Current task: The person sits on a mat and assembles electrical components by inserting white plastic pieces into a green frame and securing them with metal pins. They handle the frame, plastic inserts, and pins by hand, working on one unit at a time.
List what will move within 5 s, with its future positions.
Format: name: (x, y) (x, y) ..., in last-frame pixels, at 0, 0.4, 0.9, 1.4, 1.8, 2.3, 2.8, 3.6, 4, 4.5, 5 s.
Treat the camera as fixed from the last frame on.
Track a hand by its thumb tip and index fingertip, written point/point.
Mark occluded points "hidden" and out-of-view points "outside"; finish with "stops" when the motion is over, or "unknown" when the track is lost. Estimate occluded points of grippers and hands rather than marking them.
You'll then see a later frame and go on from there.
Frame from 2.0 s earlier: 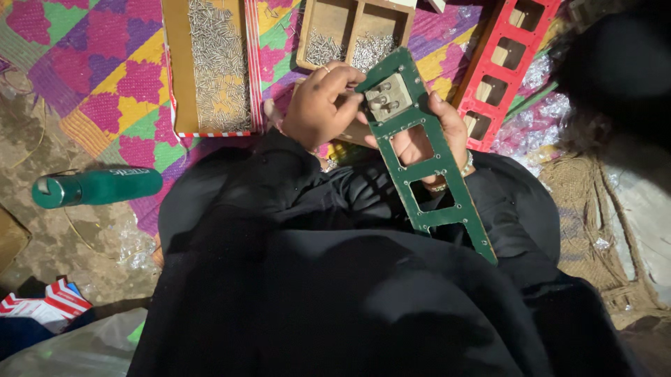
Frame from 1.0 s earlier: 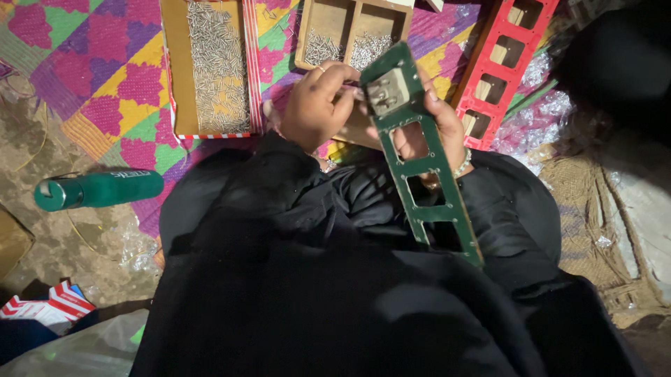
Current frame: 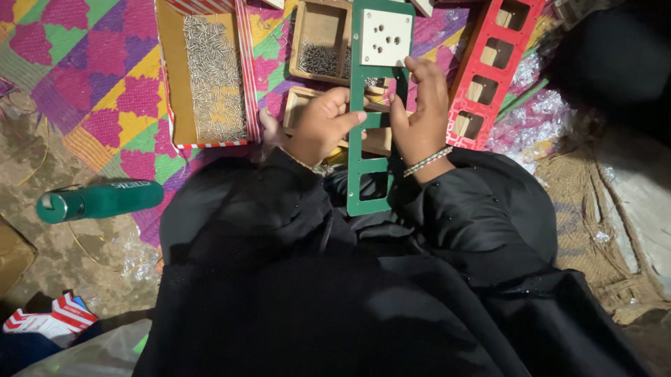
green frame with white socket: (375, 110) (374, 111) (380, 118) (384, 127) (390, 143) (416, 127) (420, 130) (429, 145) (431, 169) (432, 191) (423, 188)
wooden two-compartment tray of pins: (346, 44) (346, 44) (346, 44) (346, 44) (346, 44) (346, 44) (343, 44) (249, 137) (237, 207) (267, 230) (252, 221)
left hand: (361, 114)/(366, 104) (365, 117)/(368, 104) (378, 125)/(382, 110) (386, 130)/(384, 112) (394, 146)/(382, 117) (318, 57)/(312, 56) (298, 49)/(284, 53) (192, 151)/(172, 163) (178, 228)/(164, 243) (216, 250)/(203, 257) (213, 256)/(196, 265)
right hand: (396, 97)/(410, 61) (390, 95)/(402, 65) (375, 107)/(388, 71) (374, 104)/(389, 75) (380, 105)/(383, 80) (428, 83)/(420, 63) (435, 82)/(424, 58) (452, 103)/(432, 87) (449, 137)/(418, 130) (456, 155)/(423, 156) (442, 156)/(411, 157)

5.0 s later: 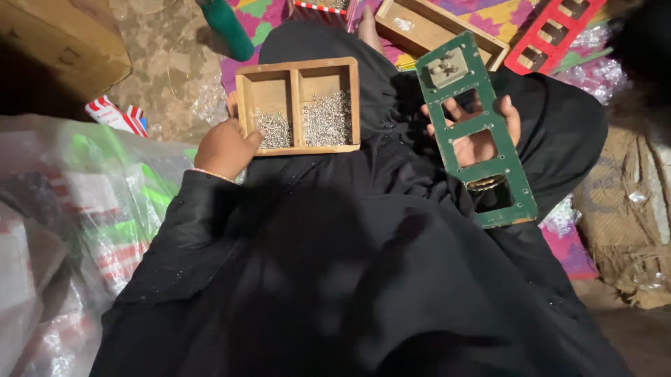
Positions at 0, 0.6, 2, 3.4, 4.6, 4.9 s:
green frame with white socket: (475, 129) (476, 132) (458, 143) (452, 167) stops
wooden two-compartment tray of pins: (298, 107) (303, 110) (335, 120) stops
left hand: (259, 134)/(244, 139) (265, 111)/(245, 106) (367, 106)/(362, 100) (423, 98)/(420, 95) (421, 99)/(424, 92) (424, 104)/(428, 94)
right hand: (510, 99)/(474, 89) (508, 99)/(465, 82) (484, 106)/(438, 89) (471, 128)/(426, 101) stops

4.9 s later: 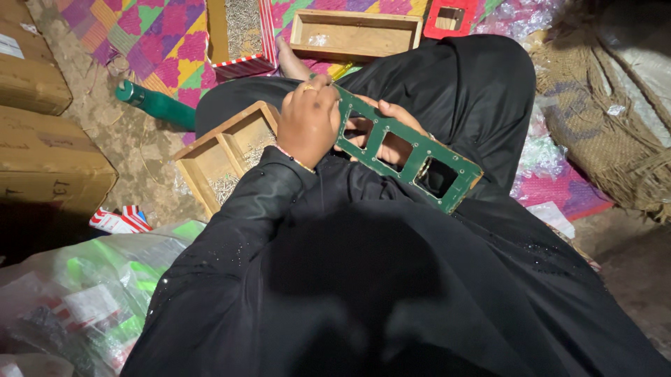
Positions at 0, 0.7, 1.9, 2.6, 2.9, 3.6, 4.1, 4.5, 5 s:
green frame with white socket: (390, 141) (391, 142) (392, 143) (390, 143) (392, 142) (393, 136) (393, 127) (398, 132) (398, 128)
left hand: (337, 103)/(335, 93) (340, 106)/(340, 96) (335, 111)/(340, 105) (336, 116)/(342, 102) (336, 117)/(341, 100) (281, 115)/(277, 101) (282, 157)/(280, 151) (276, 144)/(274, 142) (319, 123)/(312, 120)
right hand: (382, 101)/(338, 99) (381, 101)/(340, 99) (382, 102)/(340, 101) (382, 102)/(342, 101) (383, 103)/(345, 100) (392, 97)/(349, 92) (397, 87)/(349, 100) (404, 90)/(353, 106) (409, 84)/(357, 93)

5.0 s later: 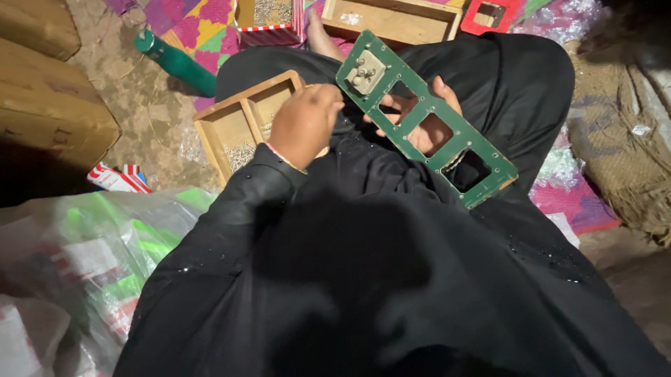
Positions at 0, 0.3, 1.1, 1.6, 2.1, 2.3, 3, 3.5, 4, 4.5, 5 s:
left hand: (341, 105)/(334, 101) (363, 106)/(359, 100) (364, 109)/(360, 100) (360, 102)/(356, 102) (361, 108)/(363, 99) (361, 107)/(362, 97) (362, 103)/(357, 87) stops
right hand: (441, 75)/(383, 78) (442, 77)/(388, 79) (442, 77)/(397, 75) (441, 80)/(394, 75) (441, 81)/(397, 79) (442, 82)/(397, 79) (446, 83)/(393, 77) stops

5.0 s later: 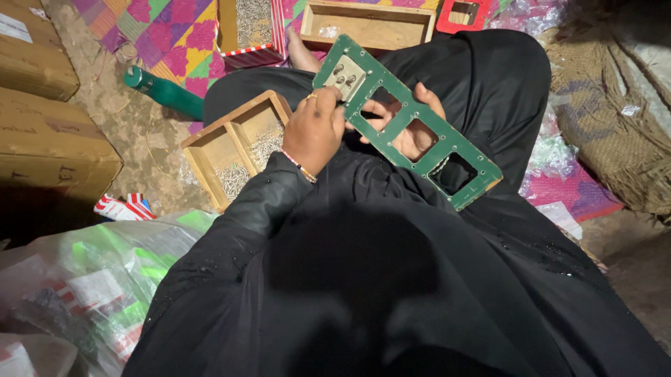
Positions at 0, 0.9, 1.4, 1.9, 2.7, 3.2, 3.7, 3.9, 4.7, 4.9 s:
green frame with white socket: (406, 121) (420, 100) (509, 83) (502, 62) (475, 14) outside (355, 25) (364, 35) outside outside
wooden two-compartment tray of pins: (242, 149) (247, 152) (254, 90) (351, 12) (357, 13) (339, 3) stops
left hand: (343, 110)/(338, 95) (205, 153)/(198, 156) (203, 86)/(197, 90) (304, 16)/(300, 24) (324, 17)/(312, 28) outside/(288, 6) (311, 80)/outside (308, 72)/(305, 3) (265, 11)/outside (270, 15)/outside
right hand: (422, 82)/(369, 81) (458, 68)/(415, 54) (576, 55)/(523, 29) (570, 39)/outside outside (352, 44)/outside (354, 72)/(332, 47) (355, 79)/(337, 56) outside outside

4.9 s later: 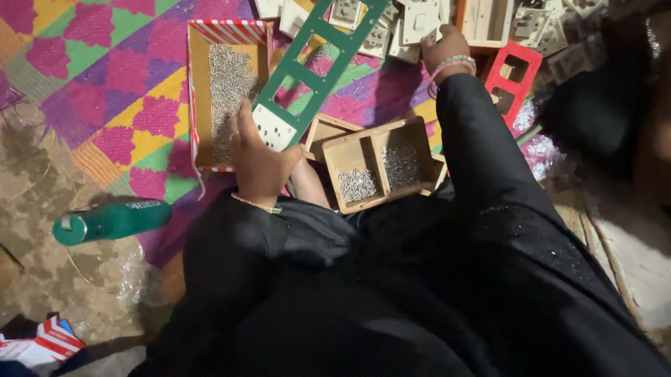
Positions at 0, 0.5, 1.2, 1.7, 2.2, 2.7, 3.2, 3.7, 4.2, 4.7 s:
green frame with white socket: (312, 65) (319, 61) (316, 85) (352, 102) (382, 124) (385, 135) (386, 144) (391, 155) (401, 167) (400, 168)
white square plastic switch: (421, 21) (429, 39) (453, 123) (447, 127) (441, 132) (429, 134) (421, 148) (423, 164) (394, 173) (388, 169)
left hand: (299, 148)/(245, 99) (302, 141)/(251, 94) (301, 150)/(255, 106) (313, 156)/(284, 103) (331, 167)/(325, 114) (337, 171)/(335, 120) (334, 177)/(340, 125) (338, 183)/(351, 132) (350, 190)/(365, 142) (355, 192)/(364, 142)
right hand: (426, 39)/(443, 29) (434, 60)/(441, 58) (454, 145)/(458, 135) (449, 147)/(456, 140) (443, 153)/(451, 143) (436, 155)/(441, 147) (434, 155)/(440, 151) (421, 166)/(430, 150) (403, 173)/(398, 158) (386, 189)/(395, 144)

